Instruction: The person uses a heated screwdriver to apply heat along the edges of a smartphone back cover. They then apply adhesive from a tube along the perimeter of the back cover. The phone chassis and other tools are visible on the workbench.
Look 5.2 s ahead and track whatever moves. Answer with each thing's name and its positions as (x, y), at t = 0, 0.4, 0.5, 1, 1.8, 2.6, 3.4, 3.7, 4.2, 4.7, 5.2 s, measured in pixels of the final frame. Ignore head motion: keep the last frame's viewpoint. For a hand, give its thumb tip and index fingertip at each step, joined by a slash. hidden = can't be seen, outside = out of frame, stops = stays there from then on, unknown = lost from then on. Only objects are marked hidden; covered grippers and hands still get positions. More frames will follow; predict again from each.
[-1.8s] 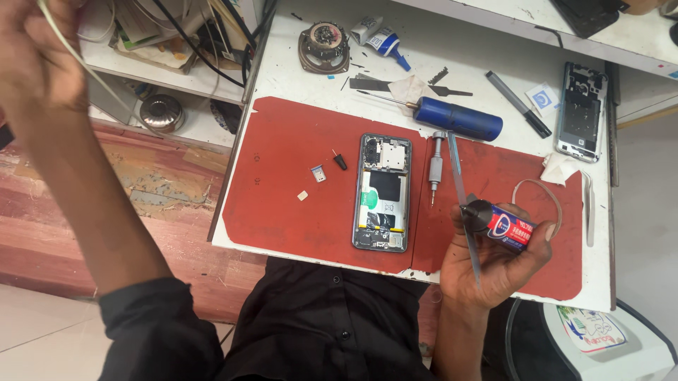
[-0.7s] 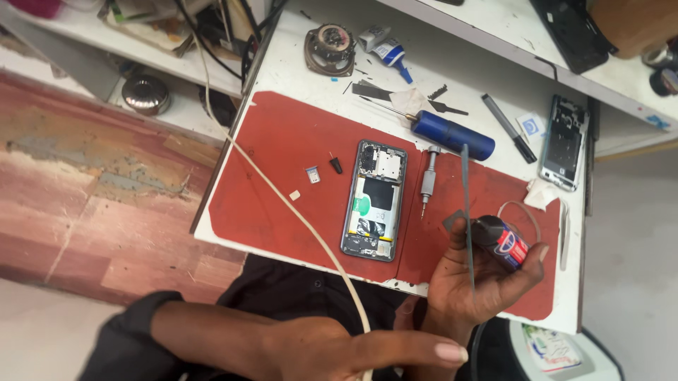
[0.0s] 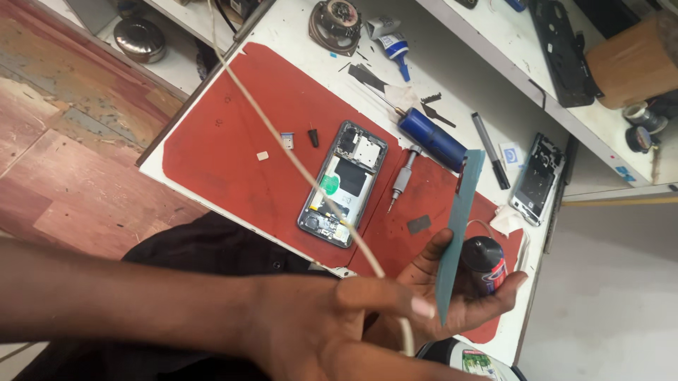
blue-grey phone back cover: (457, 233) (476, 234) (469, 224) (416, 191) (439, 190) (417, 150) stops
red and blue adhesive tube: (486, 266) (504, 269) (497, 262) (474, 216) (572, 208) (450, 205) (415, 202) (412, 202) (413, 203) (413, 202) (419, 201)
white cable: (307, 178) (302, 217) stops
left hand: outside (402, 207)/(435, 123) (414, 153)/(439, 60) (381, 213)/(434, 133) (405, 141)/(436, 158) (446, 115)/(489, 132) (446, 134)/(489, 141) stops
right hand: (526, 280)/(499, 255) (554, 287)/(518, 251) (554, 284)/(522, 242) (526, 228)/(494, 199) (587, 230)/(577, 193) (474, 219)/(473, 184) (424, 203)/(434, 179) (422, 201)/(431, 181) (423, 204)/(432, 181) (422, 204)/(430, 179) (427, 204)/(436, 181)

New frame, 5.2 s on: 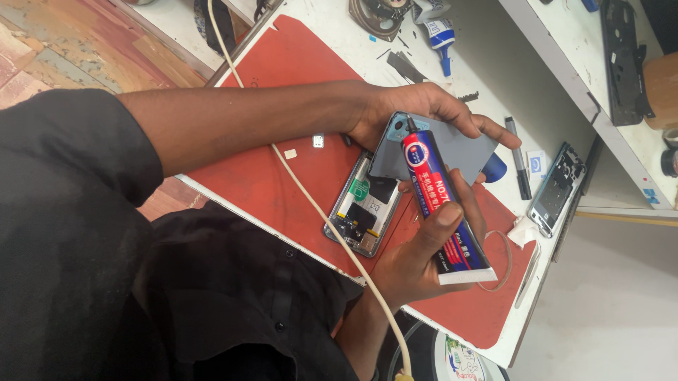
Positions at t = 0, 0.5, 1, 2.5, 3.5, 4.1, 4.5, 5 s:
red and blue adhesive tube: (442, 204) (441, 204) (435, 202) (441, 203) (453, 207) (447, 206) (457, 208) (457, 208)
left hand: (475, 136)/(513, 149) (476, 132)/(514, 147) (477, 129)/(514, 145) (483, 112)/(517, 143) (493, 111)/(522, 147) stops
right hand: (456, 209)/(461, 185) (456, 209)/(460, 183) (455, 208)/(456, 184) (462, 208)/(464, 183) (470, 213)/(471, 186) (467, 214)/(468, 189) (473, 216)/(475, 191) (476, 215)/(473, 189)

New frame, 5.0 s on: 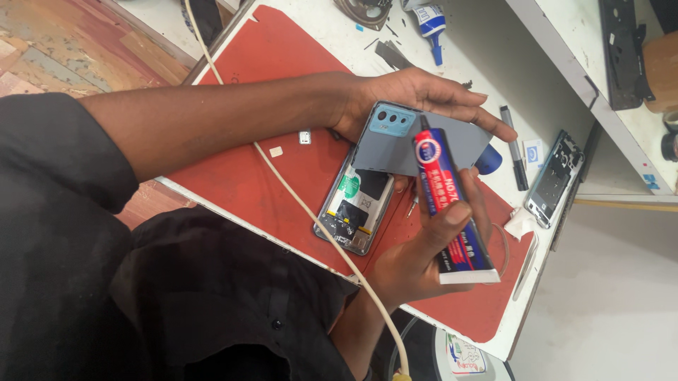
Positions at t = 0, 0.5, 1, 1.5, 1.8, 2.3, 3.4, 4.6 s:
red and blue adhesive tube: (448, 202) (447, 203) (448, 203) (452, 204) (454, 204) (457, 205) (463, 205) (465, 207)
right hand: (467, 209)/(465, 182) (468, 208)/(469, 180) (470, 208)/(471, 184) (473, 208)/(476, 184) (475, 209)/(475, 184) (477, 208)/(478, 186) (485, 206)/(480, 180) (484, 212)/(485, 190)

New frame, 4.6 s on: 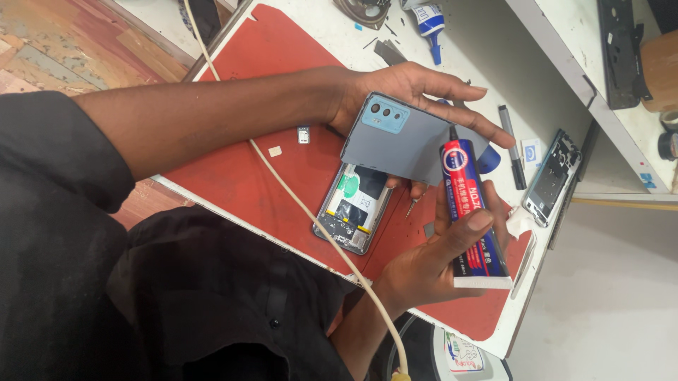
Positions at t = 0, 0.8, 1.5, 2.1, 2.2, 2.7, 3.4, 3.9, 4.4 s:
blue-grey phone back cover: (413, 141) (410, 139) (408, 138) (407, 137) (406, 137) (407, 137) (406, 136) (404, 135) (401, 133)
red and blue adhesive tube: (468, 210) (470, 210) (478, 214) (473, 211) (477, 212) (473, 210) (482, 214) stops
left hand: (482, 93)/(513, 146) (481, 89)/(508, 144) (474, 84)/(502, 143) (475, 83)/(502, 143) (476, 84)/(503, 144) (482, 82)/(509, 146) (479, 78)/(509, 142) stops
right hand: (488, 215)/(488, 193) (491, 214)/(491, 195) (499, 217)/(495, 195) (494, 217)/(493, 195) (500, 218)/(498, 196) (496, 217)/(493, 194) (502, 217)/(500, 196) (502, 222)/(502, 198) (501, 224)/(501, 202)

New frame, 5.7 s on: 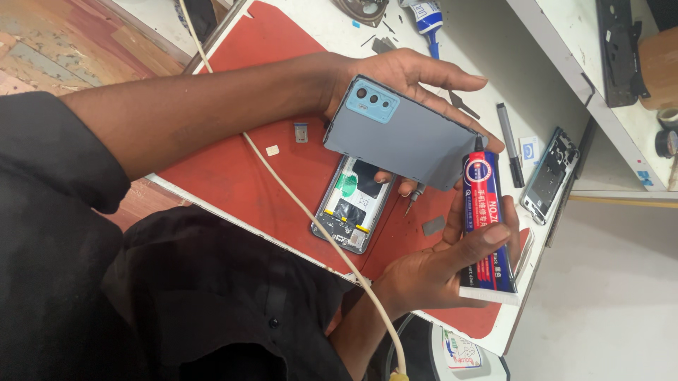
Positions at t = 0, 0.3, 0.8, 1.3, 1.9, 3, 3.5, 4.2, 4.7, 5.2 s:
blue-grey phone back cover: (402, 132) (402, 132) (402, 134) (438, 200) (545, 278) (528, 295) (488, 287) (404, 273) (376, 206) (366, 209)
red and blue adhesive tube: (484, 221) (487, 222) (488, 223) (569, 244) (599, 290) (602, 306) (561, 293) (517, 242) (546, 244) (454, 247)
white cable: (296, 201) (296, 201) (296, 201) (296, 201) (362, 260) hidden outside stops
left hand: (479, 81)/(500, 153) (476, 75)/(501, 150) (472, 82)/(495, 150) (511, 213)/(501, 109) (336, 239)/(433, 165) unknown
right hand: (508, 230)/(511, 210) (505, 230)/(509, 211) (510, 232)/(511, 209) (551, 237)/(577, 213) (601, 284)/(621, 272) (616, 310)/(622, 292) (579, 293)/(579, 276) (561, 262)/(545, 237) (574, 280)/(568, 230) (498, 293)/(466, 221)

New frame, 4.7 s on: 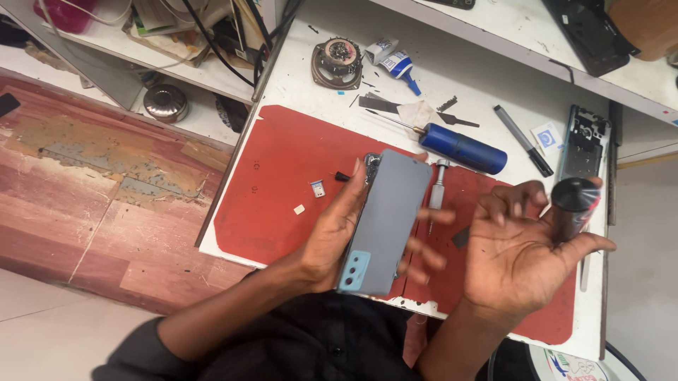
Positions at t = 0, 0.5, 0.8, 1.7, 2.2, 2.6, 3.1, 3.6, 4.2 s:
blue-grey phone back cover: (385, 222) (380, 227) (380, 235) (380, 235) (380, 235) (380, 236) (380, 236) (380, 238) (385, 233)
red and blue adhesive tube: (572, 207) (468, 237) (449, 240) (446, 237) (446, 238) (446, 239) (445, 240) (450, 246) (473, 255)
left hand: (350, 160)/(424, 167) (351, 163)/(413, 156) (360, 170)/(421, 162) (360, 174)/(416, 171) (359, 175)/(417, 169) (360, 175)/(419, 174) (363, 175)/(422, 172) (362, 180)/(420, 175) (349, 178)/(414, 167)
right hand: (621, 235)/(585, 187) (516, 269)/(478, 209) (469, 251)/(459, 215) (465, 246)/(450, 215) (468, 246)/(454, 215) (467, 247)/(452, 217) (467, 251)/(454, 219) (468, 253)/(456, 220) (505, 263)/(481, 231)

